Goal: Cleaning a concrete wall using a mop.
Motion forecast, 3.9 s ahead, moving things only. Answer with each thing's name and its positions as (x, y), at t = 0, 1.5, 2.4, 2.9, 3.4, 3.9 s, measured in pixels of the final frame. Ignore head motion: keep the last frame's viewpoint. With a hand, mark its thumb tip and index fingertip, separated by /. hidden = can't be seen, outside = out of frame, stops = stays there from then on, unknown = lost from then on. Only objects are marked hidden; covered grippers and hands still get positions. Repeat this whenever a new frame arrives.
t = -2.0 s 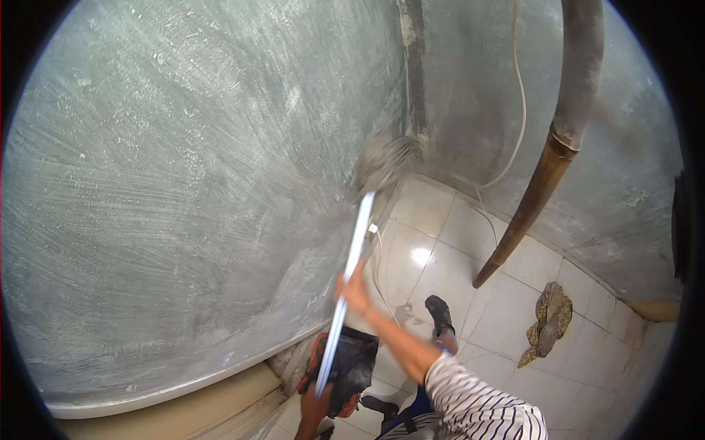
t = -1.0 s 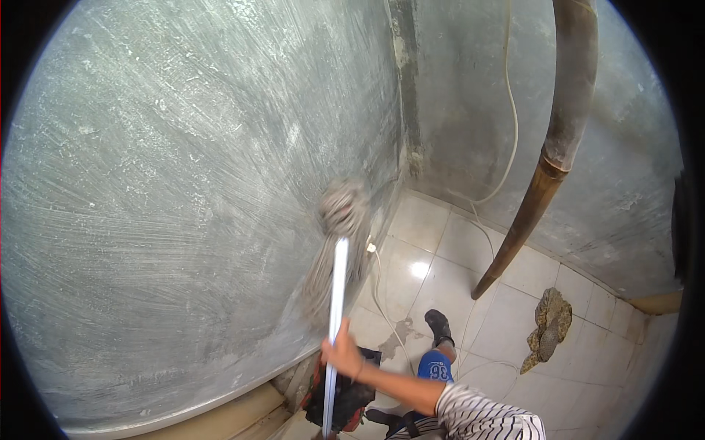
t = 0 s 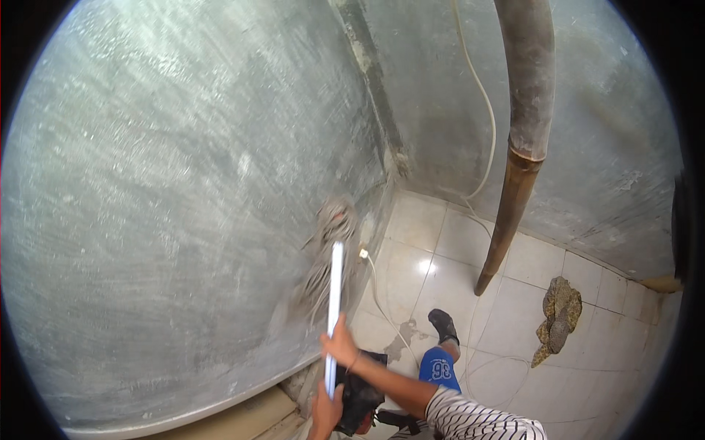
string mop with blue handle: (335, 291) (346, 273) (316, 354) (285, 411) (304, 416) (260, 415)
left hand: (341, 385)/(330, 380) (339, 378)/(327, 375) (321, 439)/outside outside outside outside
right hand: (325, 330)/(336, 315) (332, 310)/(343, 301) (306, 393)/(312, 384) outside outside outside

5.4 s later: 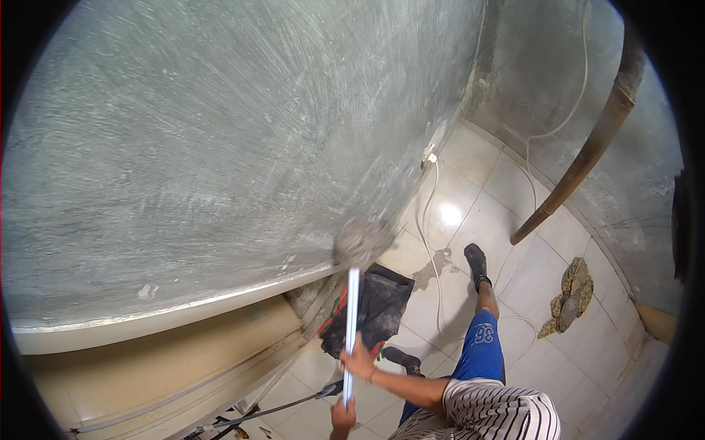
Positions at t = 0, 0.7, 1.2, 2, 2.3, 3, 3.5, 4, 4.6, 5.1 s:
string mop with blue handle: (352, 308) (395, 287) (388, 283) (380, 253) (430, 166) (374, 265) (384, 252) (391, 253) (357, 313) (410, 223)
left hand: (352, 398)/(349, 403) (404, 410)/(407, 417) (394, 399)/(383, 403) (357, 399)/(344, 399) (395, 293)/(380, 286) (356, 392)/(345, 388) (361, 370)/(353, 371) (370, 356)/(362, 356) (357, 417)/(345, 419) (390, 307)/(379, 305)
right hand: (345, 351)/(348, 341) (385, 341)/(391, 340) (378, 304)/(386, 300) (363, 274)/(372, 280) (415, 173)/(419, 178) (362, 285)/(372, 284) (371, 270)/(380, 271) (380, 265)/(388, 264) (350, 330)/(357, 327) (401, 231)/(404, 234)

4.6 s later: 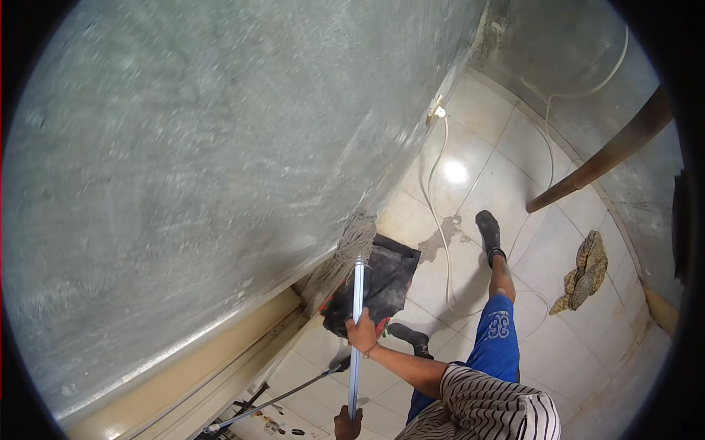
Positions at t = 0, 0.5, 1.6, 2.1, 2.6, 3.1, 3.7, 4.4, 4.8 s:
string mop with blue handle: (358, 297) (417, 190) (381, 251) (405, 234) (417, 192) (399, 224) (364, 300) (282, 371) outside
left hand: (362, 410)/(350, 411) (396, 292)/(383, 288) (377, 356)/(366, 356) (404, 309)/(393, 308) (395, 312)/(386, 311) (368, 384)/(362, 370) (382, 409)/(372, 408) outside outside
right hand: (350, 320)/(358, 315) (406, 198)/(410, 202) (371, 264)/(375, 265) (397, 221)/(397, 227) (405, 199)/(410, 203) (383, 245)/(392, 245) (356, 310)/(363, 309) (274, 436)/(288, 429) outside

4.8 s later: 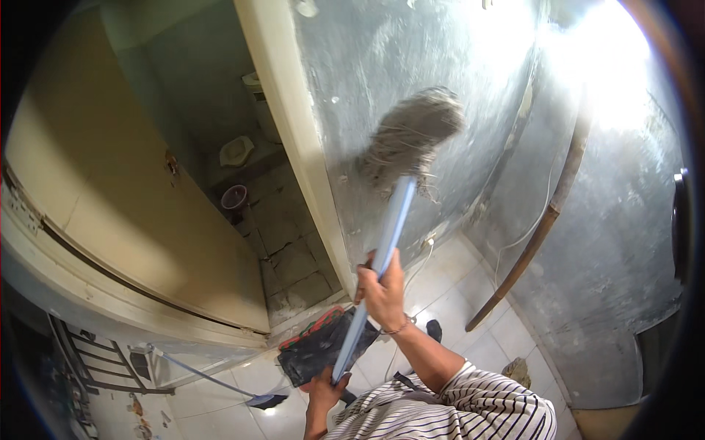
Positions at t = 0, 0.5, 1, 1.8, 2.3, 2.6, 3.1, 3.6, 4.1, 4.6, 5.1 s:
string mop with blue handle: (391, 231) (409, 324) (424, 318) (437, 325) (450, 334) (443, 357) (446, 375) (453, 395) (442, 390) (406, 346) (382, 239)
left hand: (348, 375)/(337, 371) (319, 398)/(310, 393) (327, 391)/(318, 384) (325, 381)/(320, 372) (350, 379)/(342, 373) (371, 396)/(365, 386) (373, 407)/(365, 397) (383, 421)/(378, 410) (372, 421)/(367, 412) (348, 402)/(343, 394) (374, 349)/(363, 342)
right hand: (363, 268)/(372, 259) (387, 330)/(396, 324) (399, 324)/(405, 322) (410, 326)/(414, 326) (424, 340)/(436, 336) (409, 367)/(425, 358) (417, 380)/(426, 378) (430, 392)/(437, 393) (417, 394)/(427, 389) (378, 359)/(388, 355) (379, 310)/(387, 273)

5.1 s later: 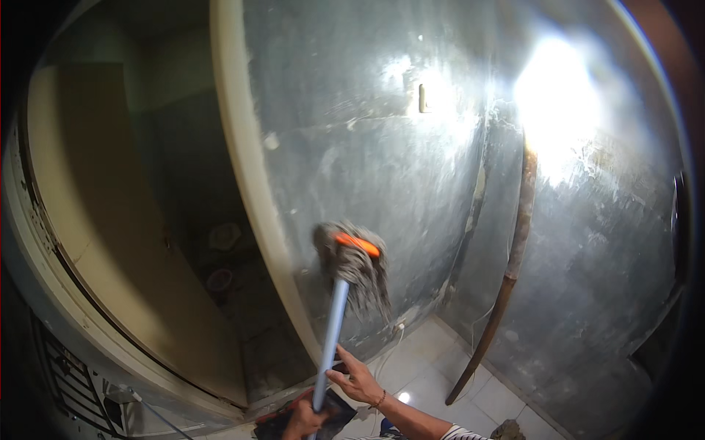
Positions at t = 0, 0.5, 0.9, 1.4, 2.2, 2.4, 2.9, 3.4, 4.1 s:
string mop with blue handle: (335, 319) (291, 176) (325, 116) (333, 145) (398, 33) (362, 60) (394, 58) (295, 115) (436, 54)
left hand: (333, 410)/(324, 406) (347, 221)/(336, 234) (380, 111)/(370, 144) (387, 158)/(375, 167) outside (384, 60)/(356, 56) (398, 13)/outside (400, 195)/(384, 196) (461, 101)/(454, 94)
right hand: (330, 373)/(336, 344) (365, 411)/(350, 380) (387, 381)/(378, 364) (422, 361)/(421, 365) (435, 289)/(421, 303) (432, 358)/(425, 365) (437, 289)/(438, 300) (435, 371)/(433, 380) (470, 311)/(456, 319)

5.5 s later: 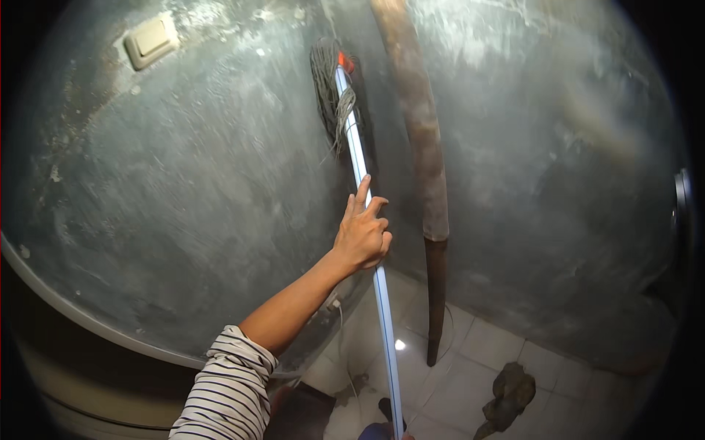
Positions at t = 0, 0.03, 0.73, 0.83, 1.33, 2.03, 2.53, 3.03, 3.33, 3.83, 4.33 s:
string mop with blue handle: (361, 181) (363, 190) (382, 286) (383, 285) (397, 288) (388, 271) (403, 280) (399, 288) (404, 318) (390, 308) (403, 320)
left hand: (383, 232)/(378, 232) (385, 243)/(381, 244) (392, 314)/(386, 311) (394, 318)/(388, 316) (411, 303)/(403, 303) (393, 282)/(390, 284) (408, 292)/(404, 299) (405, 294)/(403, 302) (408, 321)/(405, 328) (393, 309)/(395, 319) (407, 321)/(406, 330)
right hand: (399, 431)/outside (398, 435)/outside outside outside outside outside outside outside outside outside outside

